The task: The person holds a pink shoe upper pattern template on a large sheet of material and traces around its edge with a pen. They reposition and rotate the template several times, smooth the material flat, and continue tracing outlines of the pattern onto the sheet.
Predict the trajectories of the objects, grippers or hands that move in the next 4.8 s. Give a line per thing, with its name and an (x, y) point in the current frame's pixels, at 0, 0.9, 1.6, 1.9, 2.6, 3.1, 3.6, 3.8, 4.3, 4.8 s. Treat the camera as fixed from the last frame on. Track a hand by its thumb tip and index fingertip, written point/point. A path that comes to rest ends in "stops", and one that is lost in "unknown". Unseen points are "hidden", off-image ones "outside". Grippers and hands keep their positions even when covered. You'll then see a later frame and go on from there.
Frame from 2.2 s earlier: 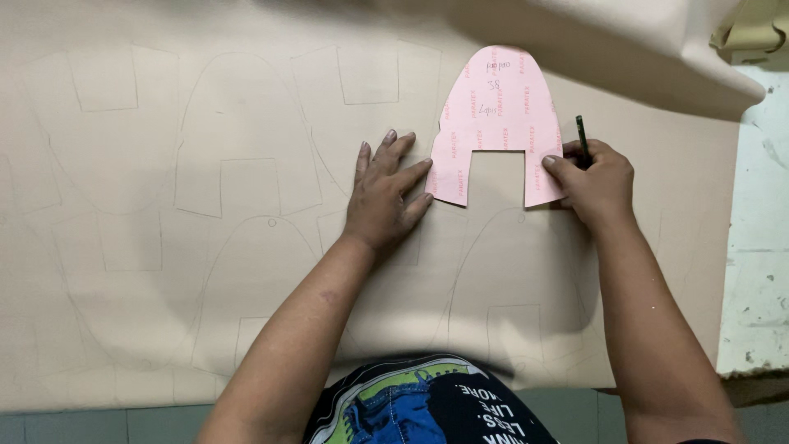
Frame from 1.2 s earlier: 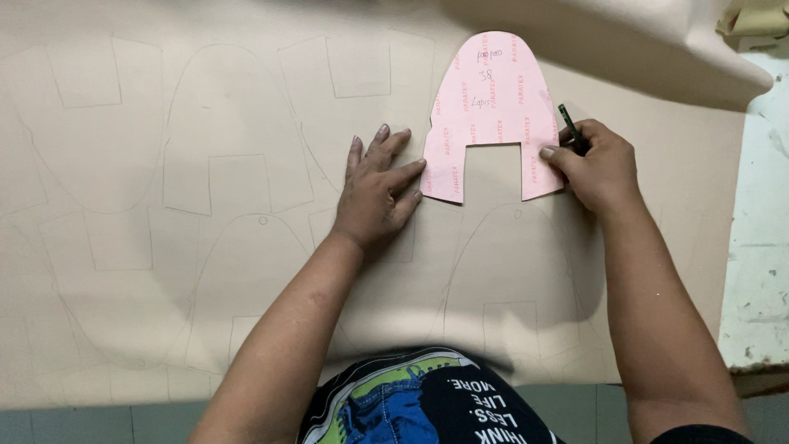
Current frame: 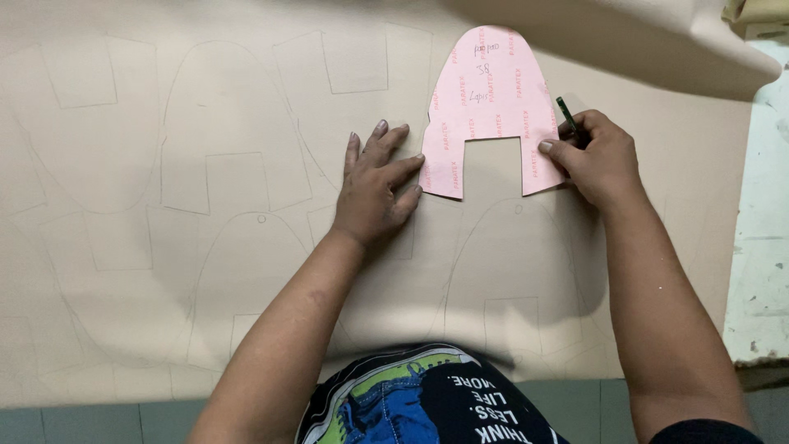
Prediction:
pink shoe pattern template: (491, 100) (486, 101) (488, 89) (466, 109) (486, 103) (488, 103) (488, 100) stops
dark green pen: (570, 121) (536, 31) (433, 112) (452, 39) (616, 139) (602, 198) (563, 189) (556, 141) (505, 164) (481, 210)
left hand: (418, 189)/(424, 163) (488, 152)/(515, 102) (511, 173)/(521, 133) (508, 169)/(502, 121) (522, 168)/(510, 108) (522, 167)/(510, 103) (466, 153)/(492, 110) (448, 143)/(475, 115) (435, 140)/(466, 111) (430, 151)/(464, 113)
right hand: (543, 147)/(563, 140) (518, 38)/(514, 14) (415, 124)/(421, 126) (432, 50)/(443, 50) (595, 133)/(592, 132) (578, 189)/(583, 186) (542, 183)/(546, 184) (534, 135)/(540, 135) (484, 160)/(486, 158) (461, 206)/(465, 202)

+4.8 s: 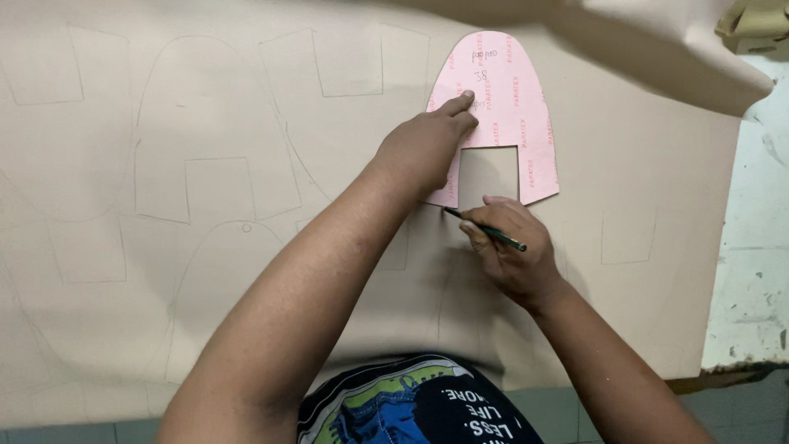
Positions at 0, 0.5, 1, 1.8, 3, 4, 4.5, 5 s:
pink shoe pattern template: (489, 107) (489, 107) (486, 104) (469, 103) (461, 229) (456, 312) (526, 298) (704, 292)
dark green pen: (486, 229) (498, 206) (433, 166) (530, 94) (502, 299) (508, 382) (607, 358) (737, 380)
left hand: (430, 161)/(468, 121) (443, 157)/(453, 149) (461, 225)/(472, 201) (419, 228)/(428, 195) (87, 261)/(32, 236) (232, 199)/(184, 159) (333, 275)/(290, 234) (402, 328)/(365, 296)
right hand: (465, 224)/(469, 220) (477, 201)/(478, 197) (416, 175)/(420, 181) (511, 112)/(535, 86) (468, 309)/(479, 300) (483, 386)/(487, 366) (576, 363)/(579, 353) (701, 364)/(700, 358)

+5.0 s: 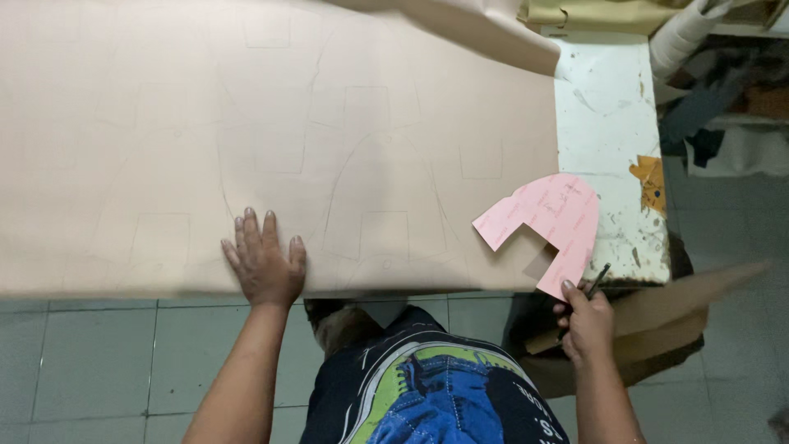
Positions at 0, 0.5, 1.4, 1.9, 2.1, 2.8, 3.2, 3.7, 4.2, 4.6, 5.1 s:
pink shoe pattern template: (555, 215) (525, 172) (530, 178) (529, 165) (551, 121) (459, 112) (461, 108) (460, 108) (462, 113) (455, 91) (453, 95)
dark green pen: (593, 289) (563, 231) (570, 237) (584, 224) (605, 205) (566, 5) outside outside (538, 90) (517, 58) (515, 60)
olive-yellow piece of material: (598, 12) (598, 12) (598, 12) (598, 12) (598, 12) outside outside outside outside stops
large beige sheet of material: (271, 136) (271, 136) (271, 136) (271, 136) (271, 136) (271, 136) (324, 86) (320, 76) (325, 96) stops
left hand: (298, 238)/(267, 207) (288, 235)/(257, 205) (127, 104)/(59, 96) (268, 105)/(249, 79) (286, 113)/(276, 88) (431, 111)/(420, 66) (429, 108)/(420, 66) (430, 108)/(418, 65) (428, 113)/(406, 52) (411, 99)/(395, 56) (393, 88)/(401, 65)
right hand: (563, 278)/(566, 277) (520, 228)/(523, 236) (522, 225)/(525, 234) (552, 222)/(551, 223) (574, 192)/(573, 194) (529, 22)/(547, 31) (510, 15)/outside outside (497, 101)/(504, 98) (492, 77)/(499, 74) (489, 84)/(502, 61)

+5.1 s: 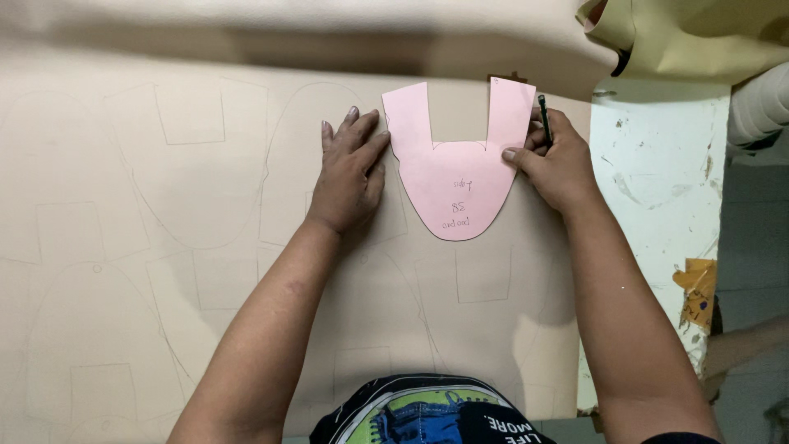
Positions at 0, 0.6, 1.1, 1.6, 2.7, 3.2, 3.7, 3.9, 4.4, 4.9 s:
pink shoe pattern template: (459, 171) (458, 174) (458, 177) (457, 178) (457, 177) (459, 175) (464, 160) (465, 156) (463, 172) (463, 174)
dark green pen: (545, 122) (540, 127) (541, 127) (537, 127) (533, 128) (534, 119) (430, 192) (414, 171) (400, 66) (415, 70)
left hand: (379, 165)/(389, 134) (386, 167)/(392, 138) (381, 164)/(392, 142) (381, 162)/(392, 140) (400, 179)/(392, 135) (452, 221)/(451, 186) (468, 242)/(478, 211) (474, 225)/(479, 201) (441, 193)/(432, 151) (441, 191)/(431, 150)
right hand: (507, 154)/(527, 118) (504, 161)/(527, 136) (504, 163)/(528, 141) (504, 163)/(528, 141) (503, 163)/(535, 140) (511, 137)/(528, 131) (418, 201)/(423, 200) (402, 177)/(411, 175) (379, 71)/(389, 72) (395, 70)/(401, 75)

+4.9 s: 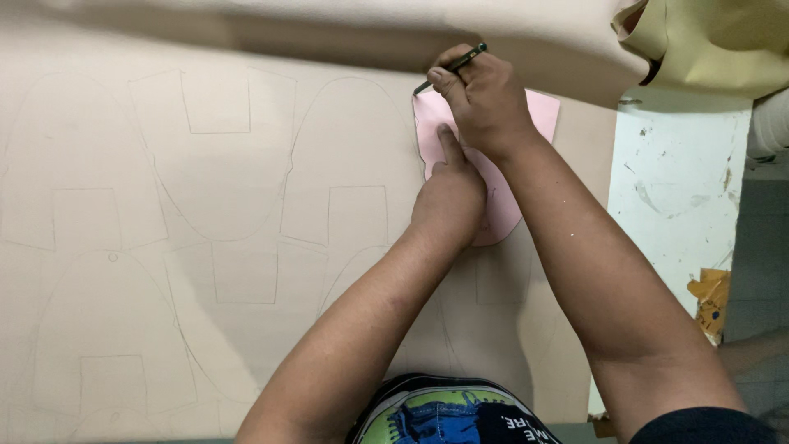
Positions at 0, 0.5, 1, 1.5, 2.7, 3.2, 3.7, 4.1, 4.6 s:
pink shoe pattern template: (486, 175) (482, 175) (489, 176) (488, 174) (483, 177) (487, 178) (468, 180) (284, 272) (290, 282)
dark green pen: (450, 68) (507, 93) (550, 116) (585, 72) (473, 228) (514, 237) (549, 235) (587, 345) (564, 332)
left hand: (462, 191)/(453, 149) (467, 216)/(449, 153) (469, 189)/(501, 155) (455, 208)/(516, 142) (438, 171)/(440, 151) (438, 162)/(440, 139) (423, 199)/(419, 182) (249, 322)/(241, 309) (257, 319)/(254, 306)
right hand: (430, 67)/(435, 72) (494, 95)/(490, 102) (534, 118)/(541, 121) (573, 70)/(569, 74) (456, 225)/(463, 221) (518, 240)/(520, 202) (530, 249)/(524, 222) (566, 341)/(553, 329) (552, 317)/(536, 318)

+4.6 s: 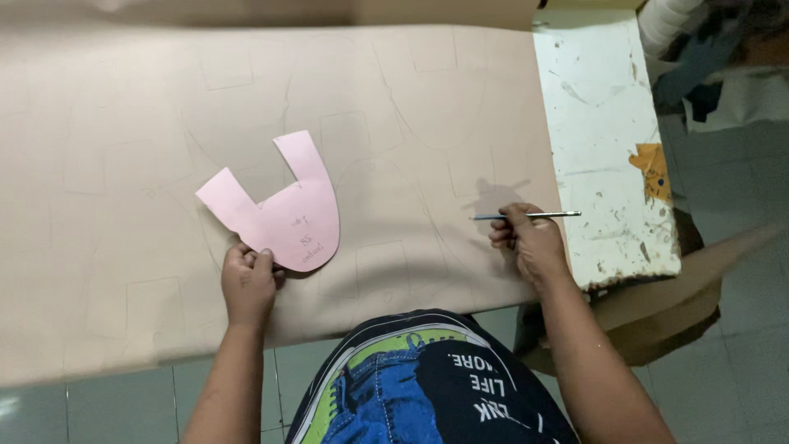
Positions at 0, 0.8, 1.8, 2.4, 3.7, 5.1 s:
pink shoe pattern template: (291, 217) (281, 230) (283, 233) (286, 235) (292, 240) (156, 338)
dark green pen: (528, 216) (492, 128) (364, 28) (357, 28) (281, 133) (436, 209)
left hand: (267, 248)/(263, 243) (256, 262)/(247, 257) (261, 264)/(248, 266) (266, 266)/(255, 270) (268, 275)/(260, 275) (121, 388)/(131, 380)
right hand: (515, 204)/(504, 212) (458, 136)/(461, 131) (329, 29)/(326, 23) (326, 32)/(323, 31) (264, 158)/(265, 161) (423, 226)/(464, 198)

